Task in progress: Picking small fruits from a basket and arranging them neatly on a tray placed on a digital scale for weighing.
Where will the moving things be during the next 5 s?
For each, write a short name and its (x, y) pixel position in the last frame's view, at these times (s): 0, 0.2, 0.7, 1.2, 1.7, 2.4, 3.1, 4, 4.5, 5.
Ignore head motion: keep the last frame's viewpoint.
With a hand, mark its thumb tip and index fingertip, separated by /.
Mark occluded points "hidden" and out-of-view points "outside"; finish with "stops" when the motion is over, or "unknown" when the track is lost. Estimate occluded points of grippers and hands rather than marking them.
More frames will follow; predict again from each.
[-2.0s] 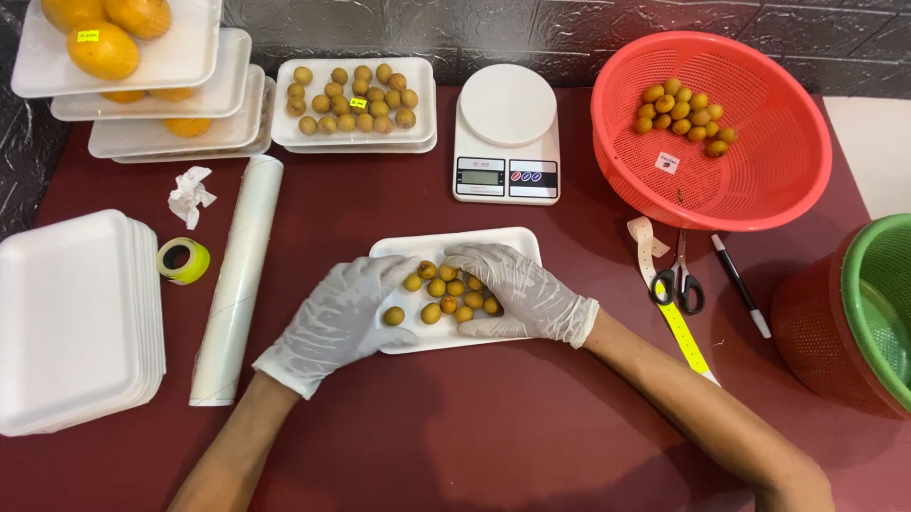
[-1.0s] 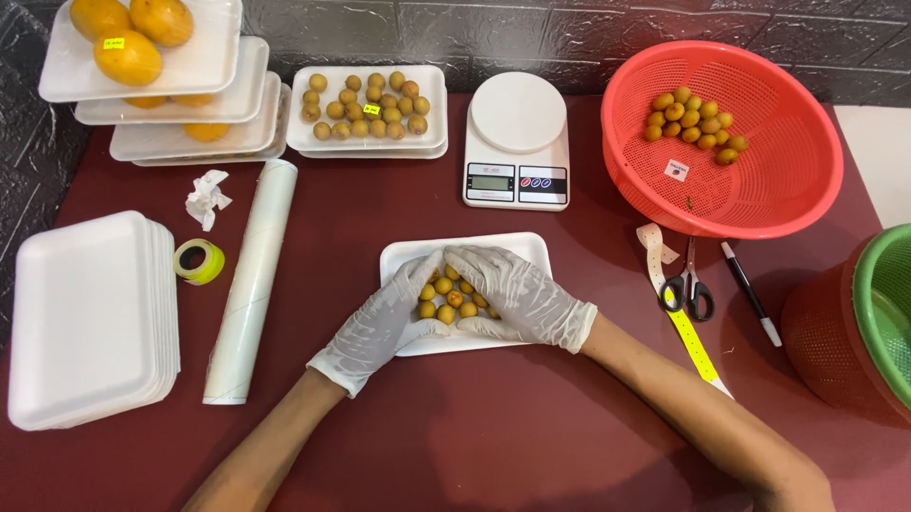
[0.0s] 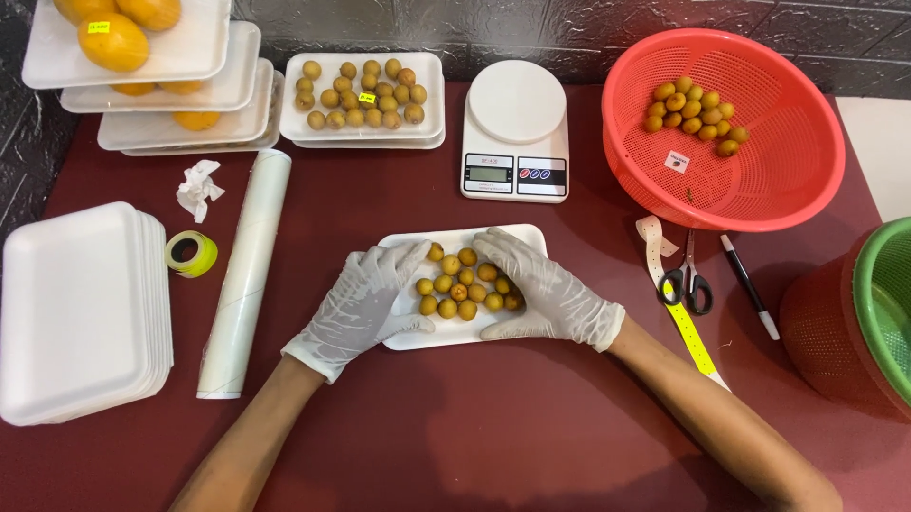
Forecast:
left hand: (421, 329)/(427, 242) (429, 328)/(431, 240) (443, 326)/(440, 249) (430, 333)/(432, 257) (423, 328)/(425, 264) (436, 327)/(433, 262) (445, 317)/(445, 268) (444, 319)/(447, 261) (454, 335)/(443, 249) (437, 327)/(443, 248)
right hand: (484, 349)/(473, 242) (480, 337)/(469, 243) (469, 332)/(450, 247) (472, 320)/(451, 250) (469, 326)/(448, 252) (468, 324)/(442, 258) (461, 328)/(436, 259) (456, 330)/(435, 244) (508, 343)/(481, 233) (493, 327)/(475, 243)

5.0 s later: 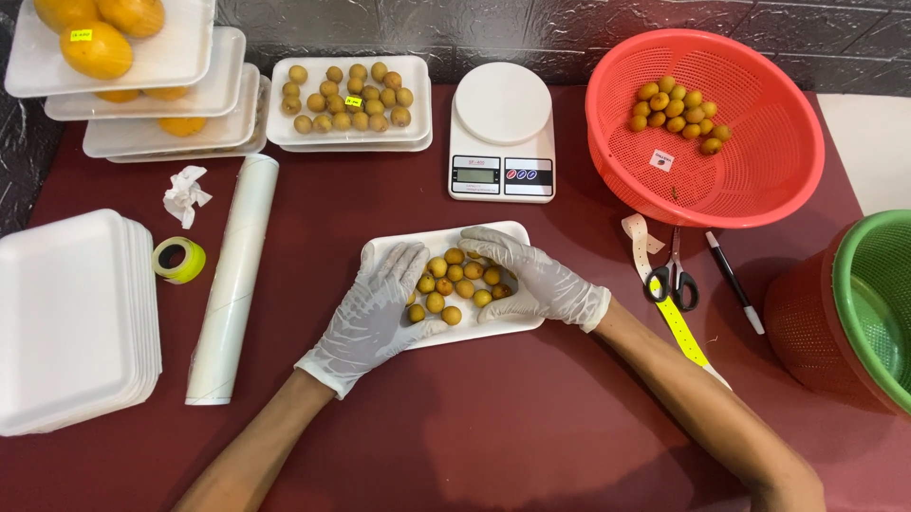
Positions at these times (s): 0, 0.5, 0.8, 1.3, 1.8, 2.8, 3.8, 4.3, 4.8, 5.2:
left hand: (426, 327)/(431, 248) (429, 331)/(426, 243) (415, 337)/(407, 241) (411, 339)/(400, 246) (416, 322)/(406, 253) (424, 319)/(418, 248) (425, 319)/(421, 253) (426, 322)/(424, 249) (429, 322)/(427, 256) (411, 324)/(406, 243)
right hand: (480, 325)/(461, 243) (476, 327)/(462, 234) (545, 227)/(501, 212) (556, 223)/(506, 207) (544, 239)/(501, 231) (466, 330)/(459, 237) (450, 316)/(458, 240) (452, 321)/(445, 244) (450, 326)/(445, 247) (464, 296)/(456, 212)

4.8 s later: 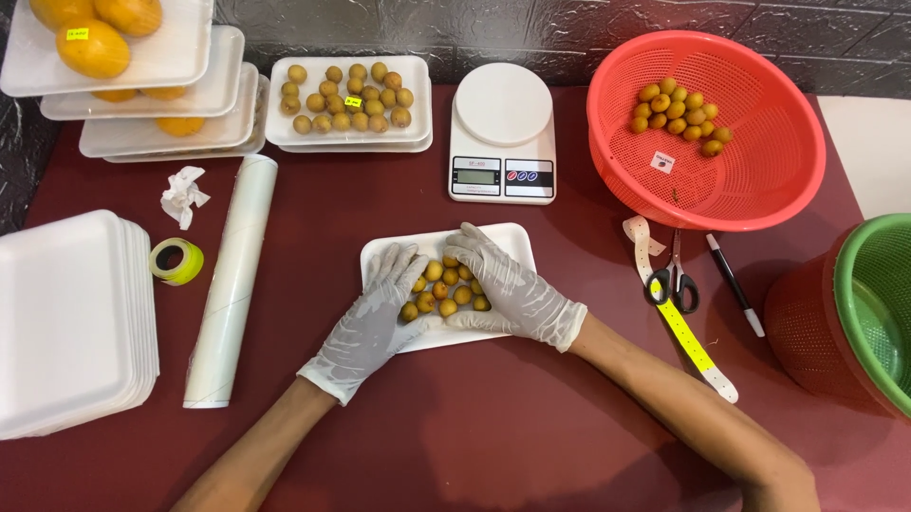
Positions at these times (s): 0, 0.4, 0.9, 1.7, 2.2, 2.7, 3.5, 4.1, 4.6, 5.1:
white foam tray: (451, 287) (451, 288) (451, 288) (452, 290) (451, 289) (450, 289) (453, 288) (468, 292) stops
bunch of small yellow-brown fruits: (443, 289) (448, 281) (446, 287) (452, 285) (442, 289) (439, 294) (467, 290) stops
left hand: (428, 325)/(427, 258) (410, 327)/(406, 246) (411, 294)/(419, 261) (383, 273)/(379, 237) (363, 269)/(358, 247) (372, 274)/(365, 243) (363, 271)/(358, 247) (379, 278)/(375, 249) (364, 266)/(359, 253) (362, 259)/(353, 282)
right hand: (450, 330)/(445, 250) (465, 300)/(457, 215) (474, 274)/(452, 248) (518, 231)/(499, 215) (444, 269)/(424, 253) (429, 268)/(412, 258) (532, 269)/(525, 239) (545, 277)/(544, 257) (548, 278)/(546, 245) (544, 278)/(539, 255)

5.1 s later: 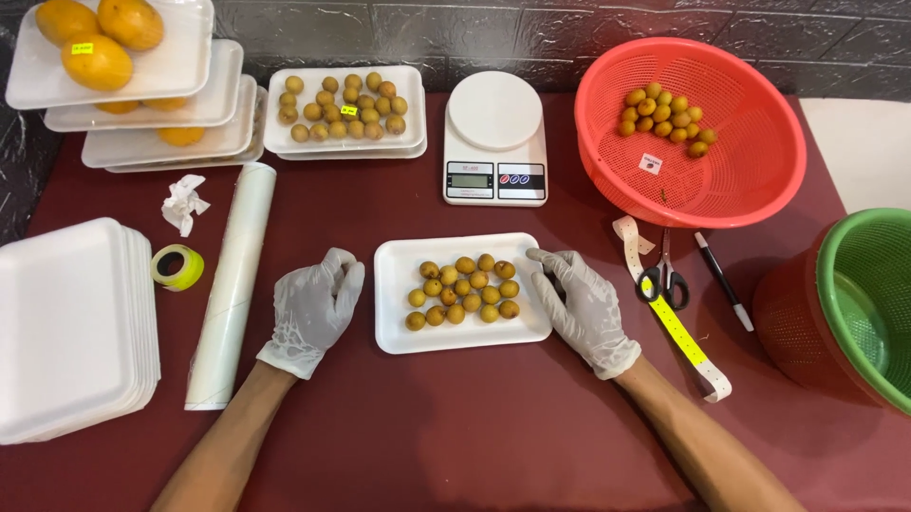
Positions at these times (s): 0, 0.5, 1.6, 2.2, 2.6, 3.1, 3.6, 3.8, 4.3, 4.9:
left hand: (357, 261)/(349, 283) (375, 276)/(353, 307) (380, 283)/(352, 310) (382, 285)/(353, 308) (381, 280)/(353, 310) (378, 295)/(363, 291) (412, 326)/(397, 311) (411, 324)/(399, 309) (409, 325)/(396, 306) (407, 324)/(393, 304)
right hand: (535, 275)/(530, 253) (539, 274)/(531, 259) (533, 282)/(529, 265) (532, 282)/(529, 264) (533, 280)/(530, 266) (534, 282)/(532, 273) (523, 296)/(525, 282) (523, 297)/(527, 285) (517, 310)/(525, 298) (530, 294)/(529, 290)

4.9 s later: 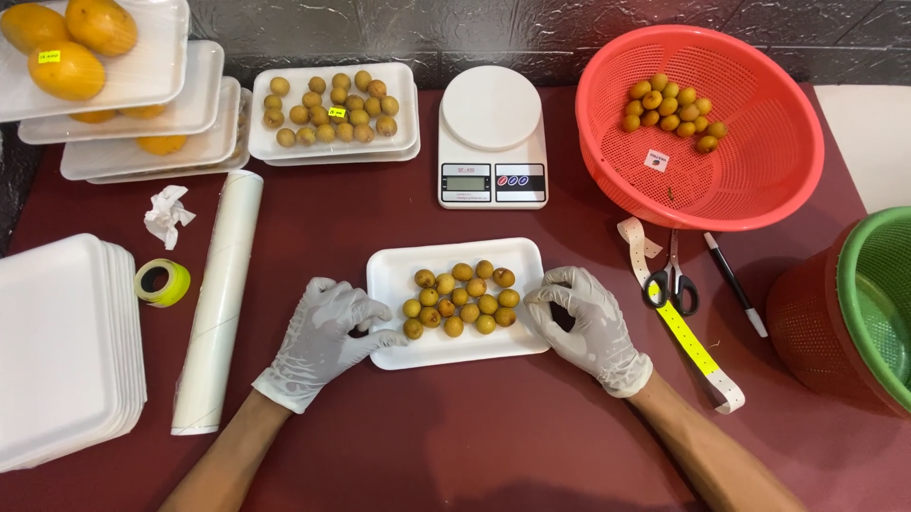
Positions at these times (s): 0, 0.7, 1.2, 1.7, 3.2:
roll of cling film: (218, 302) (212, 302) (180, 306) stops
left hand: (403, 339)/(388, 318) (274, 251)/(272, 224) (290, 260)/(267, 225) (369, 290)/(376, 255) (361, 295)/(356, 300)
right hand: (532, 305)/(531, 301) (541, 292)/(538, 283) (537, 293)/(539, 264) (540, 317)/(541, 283) (497, 210)/(481, 171)

